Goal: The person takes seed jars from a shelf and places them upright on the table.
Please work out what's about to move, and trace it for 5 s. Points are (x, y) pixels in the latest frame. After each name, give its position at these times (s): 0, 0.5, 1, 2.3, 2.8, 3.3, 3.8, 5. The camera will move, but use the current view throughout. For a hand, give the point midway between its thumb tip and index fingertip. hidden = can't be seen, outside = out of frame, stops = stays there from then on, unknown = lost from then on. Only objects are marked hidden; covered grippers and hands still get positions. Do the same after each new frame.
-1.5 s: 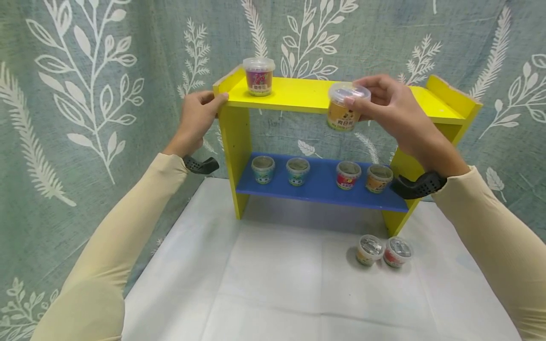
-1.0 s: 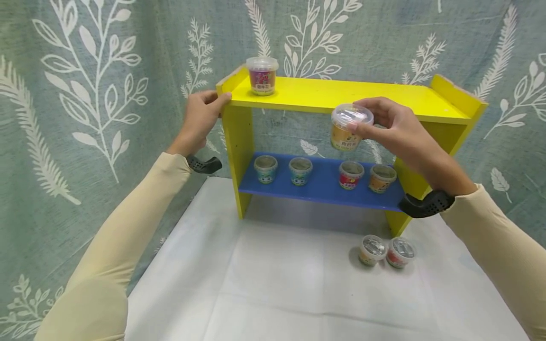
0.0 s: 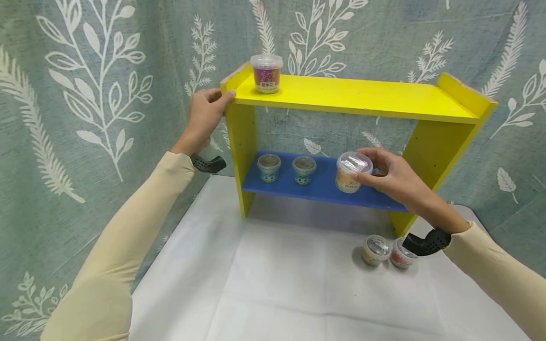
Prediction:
orange-label seed jar: (352, 172) (355, 191) (353, 206) (349, 235) (346, 243) (347, 246) stops
right hand: (343, 164) (347, 185) (346, 200) (340, 229) (337, 239) (336, 242) (338, 241) (341, 193)

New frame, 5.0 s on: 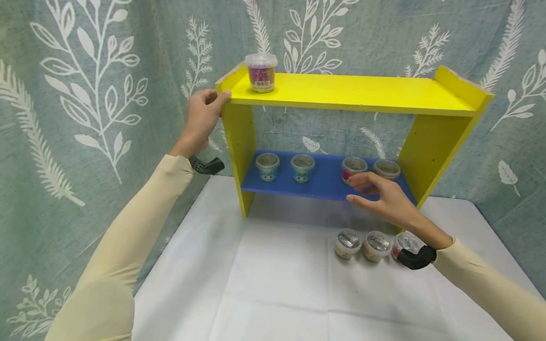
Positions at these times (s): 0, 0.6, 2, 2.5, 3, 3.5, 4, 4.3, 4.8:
right hand: (338, 190) (331, 167) (298, 109) (287, 86) (278, 71) (266, 63) (254, 58) (250, 60) (248, 66)

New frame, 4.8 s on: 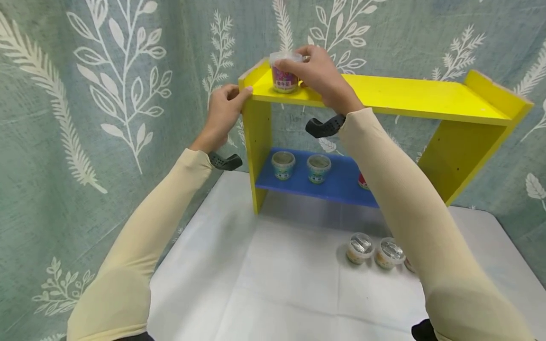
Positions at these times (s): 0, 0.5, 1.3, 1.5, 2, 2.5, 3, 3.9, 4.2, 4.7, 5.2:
purple-label seed jar: (286, 72) (283, 73) (291, 88) (291, 95) (299, 115) (309, 136) (315, 160) (326, 182) (328, 191) (330, 203) (336, 212)
right hand: (273, 63) (273, 60) (281, 75) (280, 83) (289, 104) (299, 125) (306, 149) (316, 175) (318, 184) (320, 196) (326, 209)

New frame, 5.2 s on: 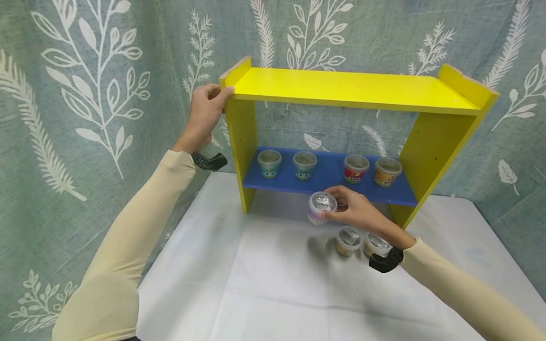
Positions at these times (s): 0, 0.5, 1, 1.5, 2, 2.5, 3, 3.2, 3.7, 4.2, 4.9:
purple-label seed jar: (322, 207) (325, 219) (325, 228) (323, 231) (323, 234) stops
right hand: (312, 205) (316, 216) (316, 223) (314, 227) (313, 229) (312, 230) (318, 223) (327, 213) (353, 193) (371, 178) (377, 167)

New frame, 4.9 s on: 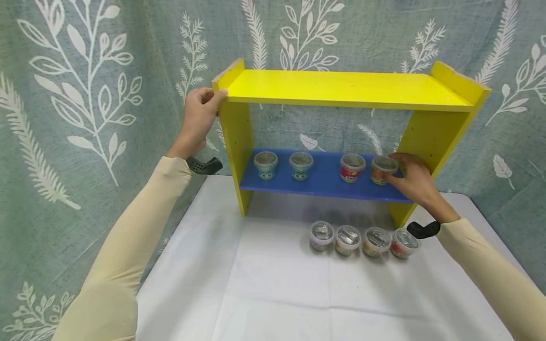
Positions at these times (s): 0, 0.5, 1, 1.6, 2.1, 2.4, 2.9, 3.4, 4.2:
orange-label seed jar: (383, 170) (383, 171) (383, 170) (384, 172) (383, 176) (380, 180) (374, 185) (364, 190) (344, 194)
right hand: (373, 166) (373, 162) (370, 169) (372, 170) (374, 170) (371, 174) (365, 180) (355, 184) (334, 190)

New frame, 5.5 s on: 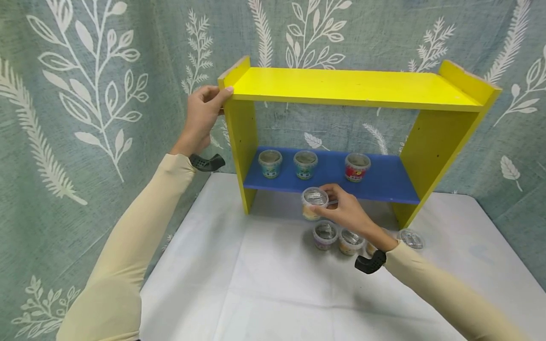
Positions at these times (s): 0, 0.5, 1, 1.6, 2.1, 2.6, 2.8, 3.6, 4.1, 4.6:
orange-label seed jar: (315, 204) (305, 210) (299, 222) (297, 229) (298, 232) stops
right hand: (304, 200) (296, 206) (289, 218) (287, 225) (288, 228) (289, 231) (292, 227) (321, 192) (335, 176) (341, 168)

